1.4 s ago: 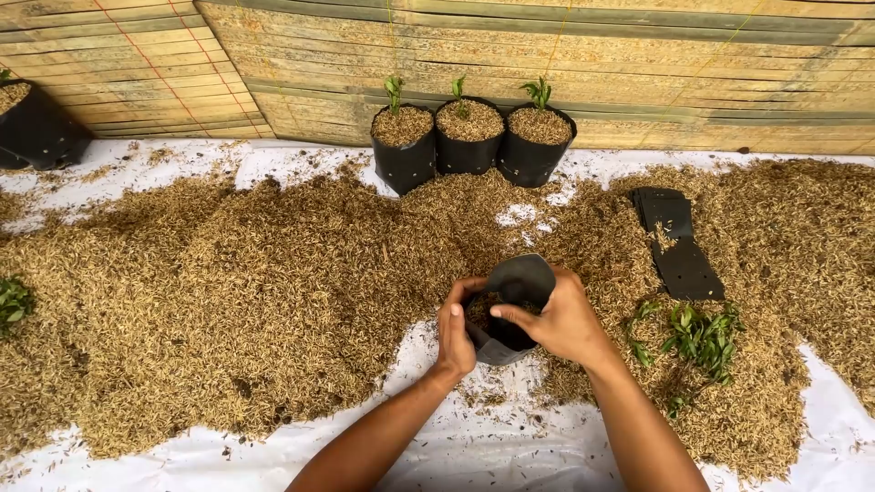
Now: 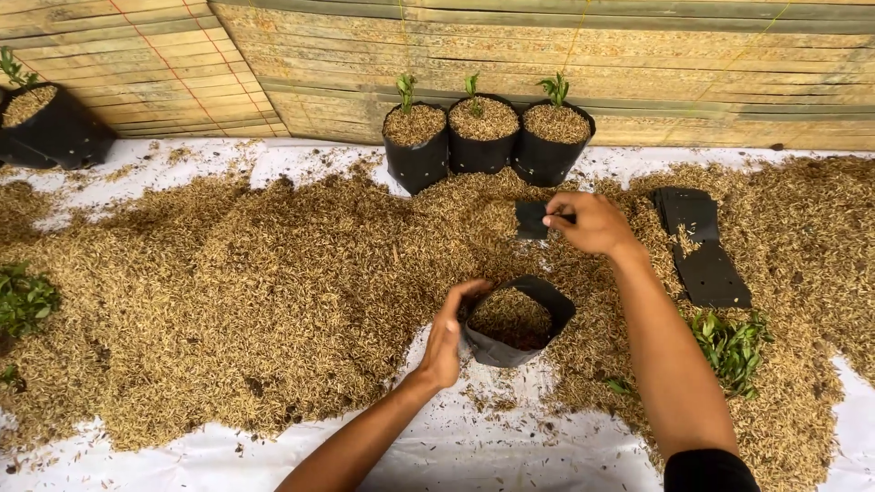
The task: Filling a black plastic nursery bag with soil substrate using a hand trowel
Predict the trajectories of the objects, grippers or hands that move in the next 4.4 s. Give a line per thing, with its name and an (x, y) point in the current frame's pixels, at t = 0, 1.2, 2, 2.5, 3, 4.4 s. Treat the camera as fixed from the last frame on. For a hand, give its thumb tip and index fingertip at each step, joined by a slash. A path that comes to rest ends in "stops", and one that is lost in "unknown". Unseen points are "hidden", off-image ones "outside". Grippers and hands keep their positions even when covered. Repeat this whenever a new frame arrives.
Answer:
dark hand trowel: (543, 219) (579, 299) (539, 213) (575, 221) (582, 271) (562, 307)
left hand: (444, 317)/(484, 279) (468, 297)/(508, 279) (468, 291)/(512, 282) (467, 291)/(512, 281) (472, 295)/(517, 280) (463, 292)/(515, 279)
right hand: (549, 221)/(544, 219) (594, 295)/(603, 291) (546, 218)/(548, 210) (579, 223)/(573, 215) (596, 274)/(594, 262) (586, 320)/(585, 292)

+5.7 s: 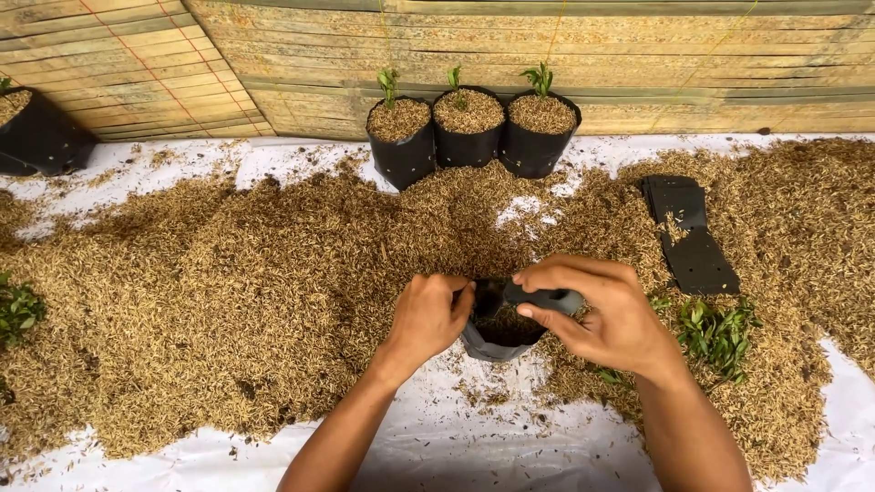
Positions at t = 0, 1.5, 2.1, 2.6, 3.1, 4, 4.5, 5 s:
dark hand trowel: (514, 294) (514, 290) (539, 288) (547, 300) (544, 310) (529, 299) (522, 292) (511, 302)
left hand: (470, 297)/(467, 322) (482, 287)/(488, 303) (503, 279)/(509, 287) (496, 270)/(515, 259) (507, 358)/(504, 355) (497, 359)/(494, 362) (445, 299)/(480, 270) (432, 294)/(478, 270)
right hand: (531, 307)/(517, 297) (525, 304)/(519, 298) (548, 301)/(550, 292) (559, 311)/(555, 299) (558, 324)/(546, 313) (534, 310)/(535, 299) (531, 302)/(529, 291) (523, 313)/(521, 302)

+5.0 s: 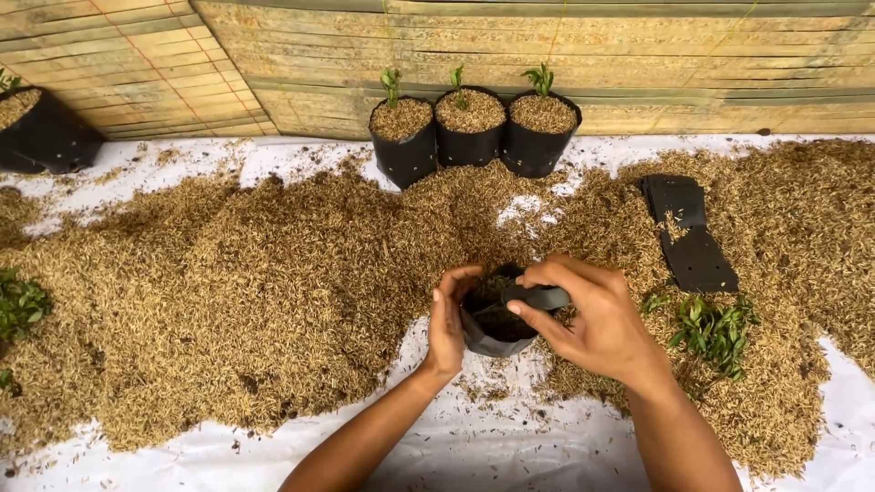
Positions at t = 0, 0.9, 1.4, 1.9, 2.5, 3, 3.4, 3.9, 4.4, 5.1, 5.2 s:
dark hand trowel: (511, 295) (545, 291) (545, 305) (535, 297) (511, 291) (526, 283) (538, 282) (550, 295) (518, 289) (536, 289) (552, 288)
left hand: (434, 289)/(479, 266) (495, 337)/(493, 276) (510, 368)/(474, 270) (485, 335)/(483, 279) (451, 264)/(511, 258) (459, 264)/(518, 267) (470, 260)/(523, 266) (455, 270)/(514, 266) stops
right hand: (523, 305)/(522, 294) (560, 301)/(551, 284) (561, 312)/(555, 297) (543, 306)/(544, 294) (520, 301)/(523, 292) (534, 295)/(534, 286) (545, 292)/(544, 282) (563, 306)/(564, 297) (524, 297)/(523, 287) (549, 298)/(550, 290) (557, 297)/(560, 289)

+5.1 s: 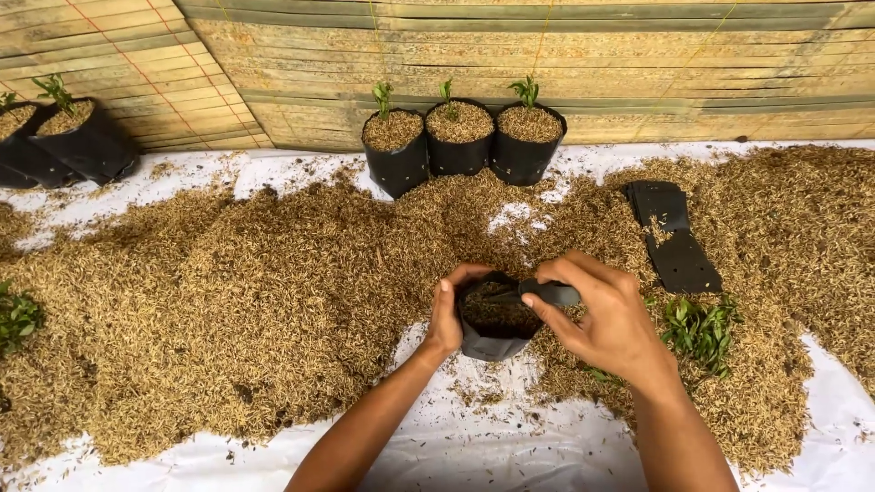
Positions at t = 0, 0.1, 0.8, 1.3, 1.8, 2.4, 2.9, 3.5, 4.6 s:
dark hand trowel: (526, 291) (541, 289) (543, 313) (572, 224) (529, 232) (530, 237) (565, 234) (557, 285) (534, 221)
left hand: (443, 280)/(502, 273) (447, 282)/(505, 276) (451, 288)/(507, 277) (440, 284)/(491, 278) (435, 286)/(485, 283) (437, 287)/(485, 284) (439, 290)/(485, 285) (444, 302)/(484, 282) (444, 304)/(487, 283)
right hand: (539, 300)/(539, 292) (547, 298)/(548, 290) (555, 319)/(561, 314) (591, 213)/(611, 215) (542, 211)/(551, 220) (546, 248)/(537, 243) (586, 242)/(583, 236) (573, 289)/(578, 269) (547, 234)/(549, 229)

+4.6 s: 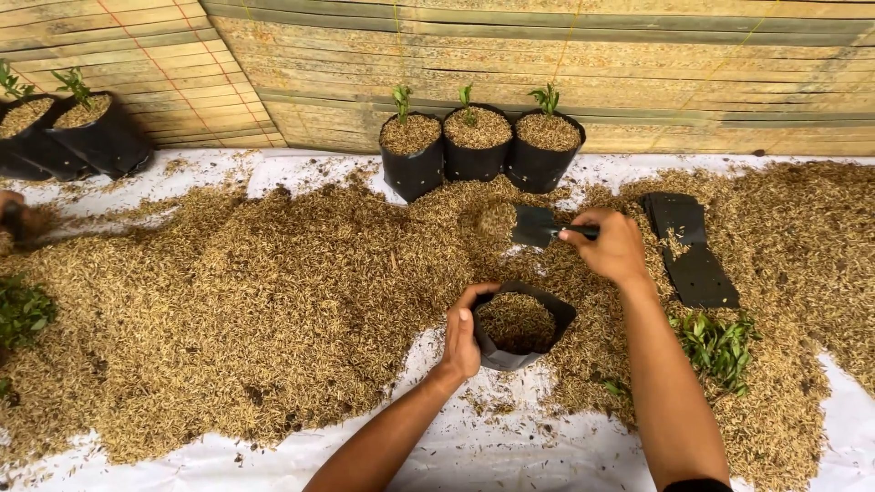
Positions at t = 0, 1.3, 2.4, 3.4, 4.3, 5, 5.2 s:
dark hand trowel: (554, 228) (579, 323) (551, 295) (526, 301) (531, 301) (547, 299) (543, 301)
left hand: (463, 308)/(505, 289) (468, 314)/(501, 290) (467, 312)/(501, 287) (468, 299)/(519, 278) stops
right hand: (566, 241)/(568, 237) (594, 332)/(609, 317) (580, 313)/(551, 293) (543, 319)/(518, 308) (546, 320)/(525, 308) (562, 313)/(536, 299) (559, 317)/(535, 305)

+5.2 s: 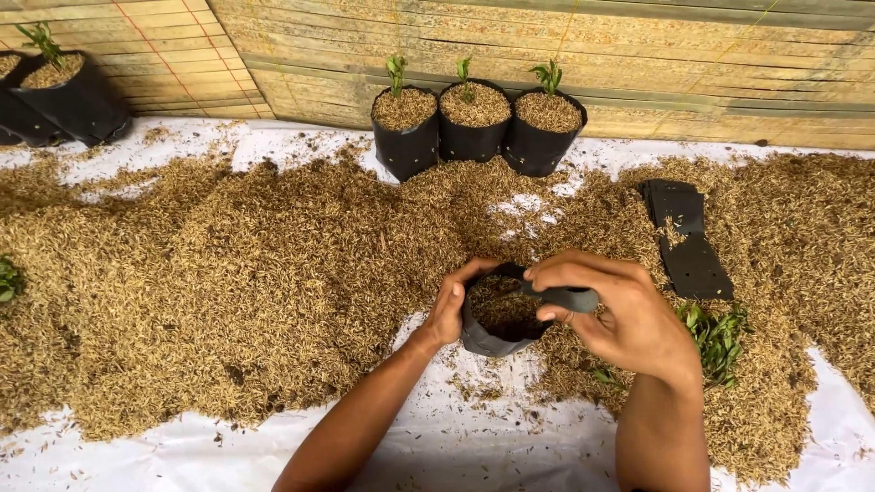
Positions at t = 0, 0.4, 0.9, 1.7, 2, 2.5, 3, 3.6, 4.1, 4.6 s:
dark hand trowel: (533, 290) (519, 300) (531, 300) (528, 291) (513, 289) (508, 306) (514, 313) (531, 319) (547, 306) (540, 292)
right hand: (550, 307)/(524, 293) (533, 317)/(512, 307) (551, 316)/(535, 304) (548, 310)/(525, 294) (531, 307)/(507, 291) (527, 322)/(509, 313) (538, 329)/(518, 320) (564, 326)/(533, 323) (576, 311)/(546, 308) (559, 310)/(536, 298)

